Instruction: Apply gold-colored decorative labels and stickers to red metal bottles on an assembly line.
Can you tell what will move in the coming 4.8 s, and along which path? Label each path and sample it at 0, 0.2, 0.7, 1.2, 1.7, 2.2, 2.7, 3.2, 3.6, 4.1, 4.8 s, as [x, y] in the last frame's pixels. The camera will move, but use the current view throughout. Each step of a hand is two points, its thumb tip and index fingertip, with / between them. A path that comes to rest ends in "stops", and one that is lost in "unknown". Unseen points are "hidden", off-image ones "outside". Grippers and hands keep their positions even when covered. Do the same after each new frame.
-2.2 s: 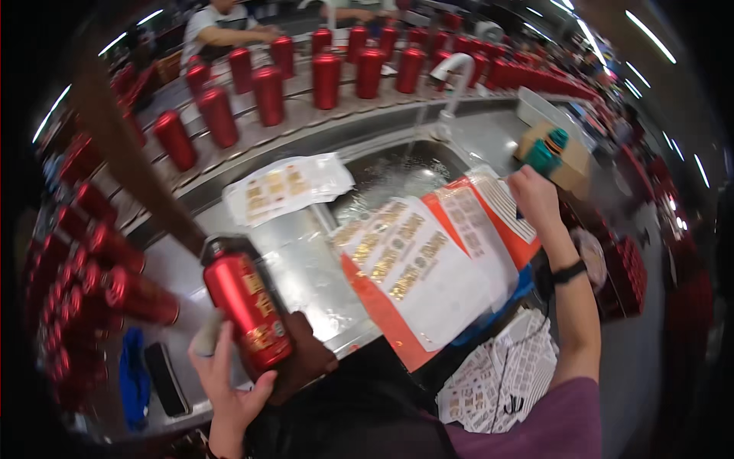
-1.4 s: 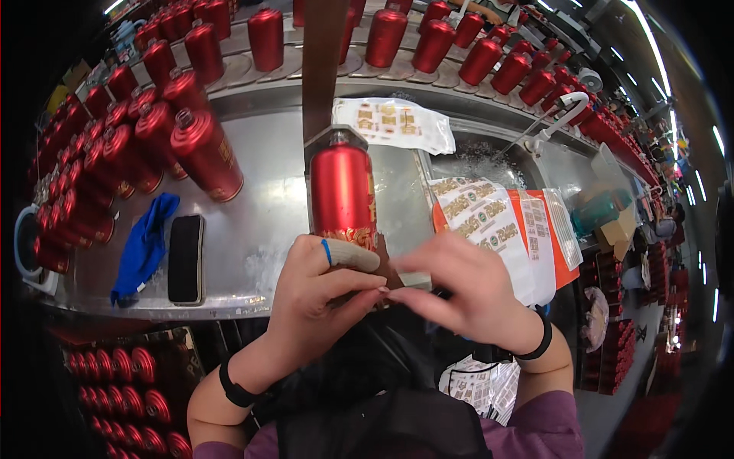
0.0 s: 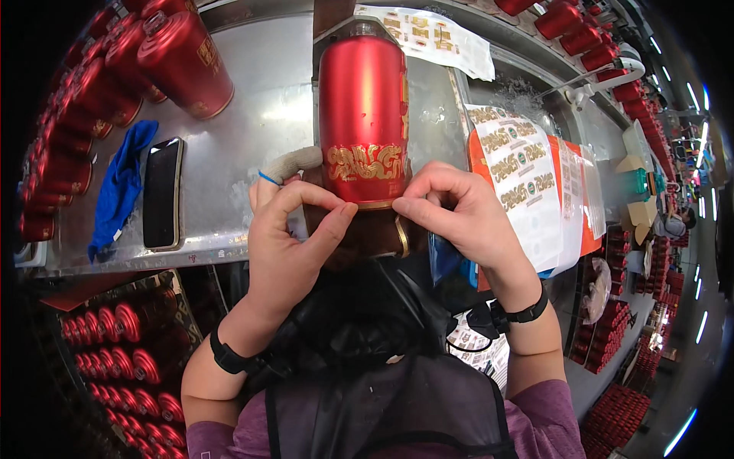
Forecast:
thin gold decal strip: [374, 204] [376, 205] [378, 203] [383, 204] [374, 206] [375, 208] [372, 210] [367, 207] [368, 209] [409, 207] [384, 209]
blue squeegee card: [445, 257] [446, 258] [447, 256] [448, 253] [448, 250] [446, 253] [454, 254] [452, 262] [445, 259] [463, 257] [463, 257]
left hand: [348, 213]/[337, 206] [350, 212]/[336, 206] [349, 211]/[335, 205] [336, 238]/[347, 211] [331, 247]/[342, 219] [379, 211]/[380, 139] [366, 221]/[330, 124] [362, 219]/[323, 127] [346, 251]/[348, 218] [353, 246]/[388, 228] [359, 215]/[344, 128]
right hand: [398, 208]/[407, 210] [398, 206]/[407, 210] [401, 203]/[410, 207] [403, 204]/[414, 209] [401, 204]/[413, 211] [394, 208]/[412, 218] [402, 209]/[418, 220] [398, 202]/[413, 211] [395, 208]/[407, 211] [417, 219]/[420, 218] [427, 208]/[433, 215]

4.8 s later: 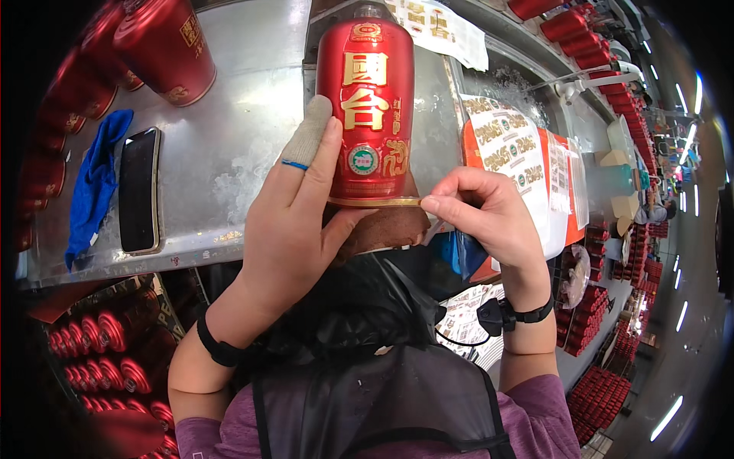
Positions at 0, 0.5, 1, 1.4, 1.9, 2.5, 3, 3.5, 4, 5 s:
red metal bottle with gold labels: [366, 109] [365, 107] [363, 109] [361, 108] [352, 105] [348, 110] [355, 108] stops
thin gold decal strip: [381, 202] [377, 201] [379, 201] [367, 202] [357, 202] [349, 208] [366, 204] [363, 204] [357, 204] [356, 204]
blue squeegee card: [462, 252] [461, 249] [447, 245] [442, 244] [431, 240] [436, 242] [439, 244] [444, 250] stops
left hand: [355, 209]/[346, 118] [356, 208]/[328, 118] [364, 207]/[317, 118] [333, 238]/[345, 209] [327, 245]/[346, 224] [347, 210]/[338, 125] [337, 237]/[350, 211] [343, 213]/[376, 143] [343, 204]/[331, 122] [347, 201]/[348, 124]
right hand: [426, 202]/[431, 209] [418, 197]/[425, 206] [401, 195]/[409, 201] [394, 193]/[405, 203] [386, 197]/[399, 203] [389, 214]/[398, 208] [394, 202]/[401, 201] stops

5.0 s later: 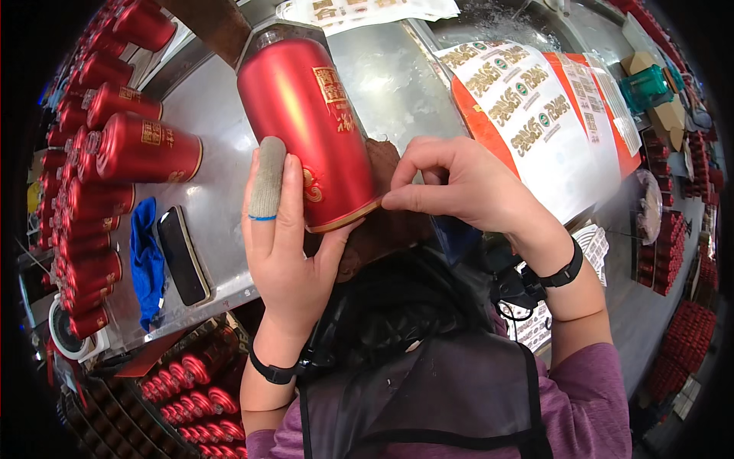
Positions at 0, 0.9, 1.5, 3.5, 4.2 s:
thin gold decal strip: [350, 217] [346, 217] [344, 218] [357, 202] [355, 203]
blue squeegee card: [455, 238] [450, 237] [452, 240] [428, 231] [429, 230]
left hand: [345, 214]/[298, 153] [371, 249]/[386, 225] [353, 218]/[289, 153] [343, 202]/[250, 146] [337, 204]/[246, 144]
right hand: [391, 204]/[398, 198] [380, 200]/[392, 199] [385, 200]/[395, 201] [373, 179]/[363, 164] [373, 181]/[364, 161]

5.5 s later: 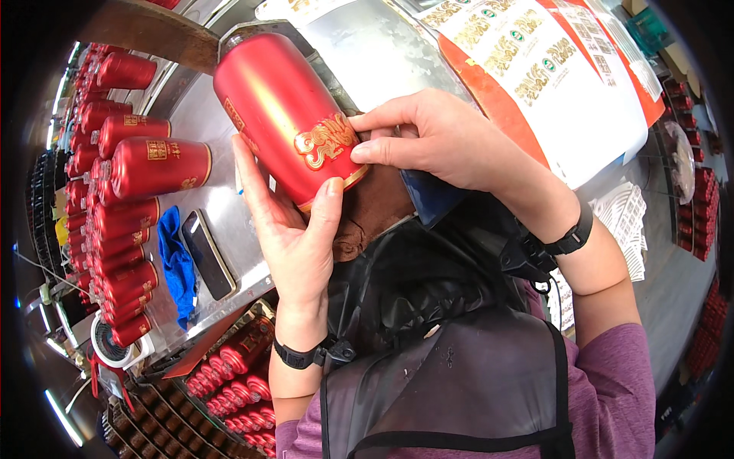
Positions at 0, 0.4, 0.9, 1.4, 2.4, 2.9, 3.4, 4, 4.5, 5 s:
thin gold decal strip: [353, 178] [346, 184] [339, 192] [330, 198] [353, 185] stops
blue squeegee card: [434, 195] [434, 194] [438, 194] [445, 193] [366, 124] [375, 105] [389, 78] [374, 130] [387, 136] [395, 91]
left hand: [337, 182]/[240, 140] [322, 185]/[238, 140] [324, 228]/[284, 191] [354, 230]/[363, 202] [330, 236]/[338, 214] [328, 237]/[337, 215] [329, 239]/[338, 217] [327, 241]/[335, 217] stops
right hand: [361, 156]/[357, 131] [362, 157]/[358, 133] [363, 157]/[360, 133] [371, 145]/[363, 124] [262, 116]/[300, 84] [271, 112]/[302, 77] [273, 98]/[291, 87] [259, 132]/[282, 90] [288, 136]/[313, 74] [278, 122]/[311, 82]

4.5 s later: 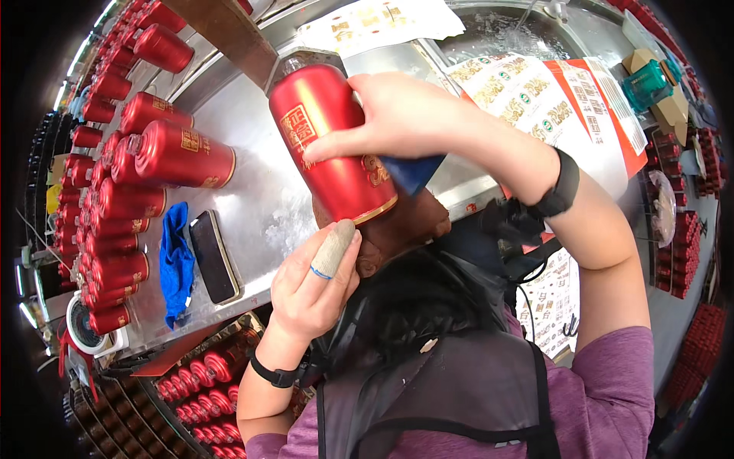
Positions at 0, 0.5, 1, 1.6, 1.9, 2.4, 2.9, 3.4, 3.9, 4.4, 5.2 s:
red metal bottle with gold labels: [331, 143] [335, 140] [337, 139] [334, 141] [331, 142] [336, 138] [358, 132] [351, 162] [117, 335] [118, 321] hidden
thin gold decal strip: [373, 212] [378, 211] [380, 208] [375, 208] [371, 212] [371, 214] [393, 212] [390, 237] hidden hidden hidden
blue squeegee card: [413, 172] [427, 135] [425, 130] [411, 164] [429, 143] [427, 198] [457, 206] [536, 143] [546, 79] [531, 21] outside
left hand: [341, 256]/[355, 235] [346, 255]/[360, 235] [348, 253]/[366, 235] [348, 255]/[363, 235] [345, 269]/[354, 246] [365, 205]/[322, 135] [388, 222]/[326, 157] [335, 121]/[355, 111] [114, 319]/[105, 337] [113, 310]/[110, 338] unknown
right hand: [330, 155]/[355, 104] [331, 140]/[352, 110] [345, 124]/[339, 127] [317, 156]/[350, 127] [347, 112]/[359, 108] [417, 202]/[418, 175] [450, 199]/[457, 183] [538, 134]/[538, 108] [547, 64]/[539, 47] [531, 5]/[523, 2] outside

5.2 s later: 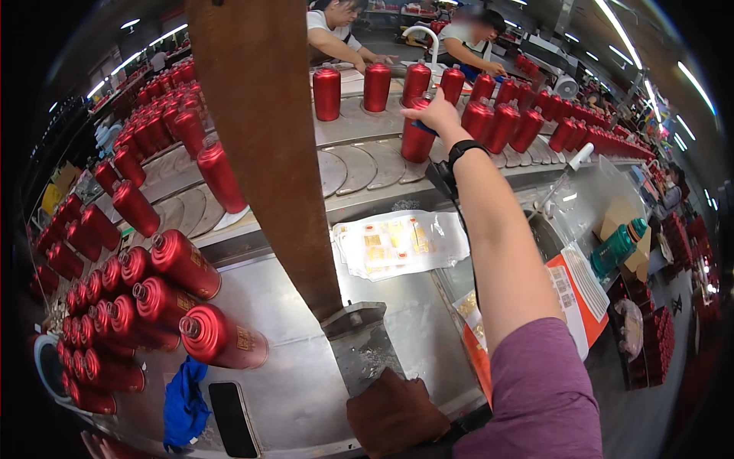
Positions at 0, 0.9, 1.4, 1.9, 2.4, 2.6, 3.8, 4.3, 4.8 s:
plain red metal bottle: [419, 133] [426, 450] [346, 412] [374, 398] [374, 388] [374, 390] [362, 388] [367, 387] [364, 372]
blue squeegee card: [424, 126] [524, 386] [538, 222] [571, 243] [445, 257] [419, 235] [383, 234] [403, 246] [524, 247]
small gold decal: hidden hidden hidden hidden hidden hidden [358, 220] [357, 224] [506, 247]
right hand: [404, 113]/[441, 92] [497, 405]/[438, 364] [533, 199]/[543, 199] [547, 223]/[556, 231] [416, 246]/[417, 238] [392, 231]/[387, 213] [361, 233]/[360, 217] [366, 222]/[366, 215] [502, 238]/[506, 235]

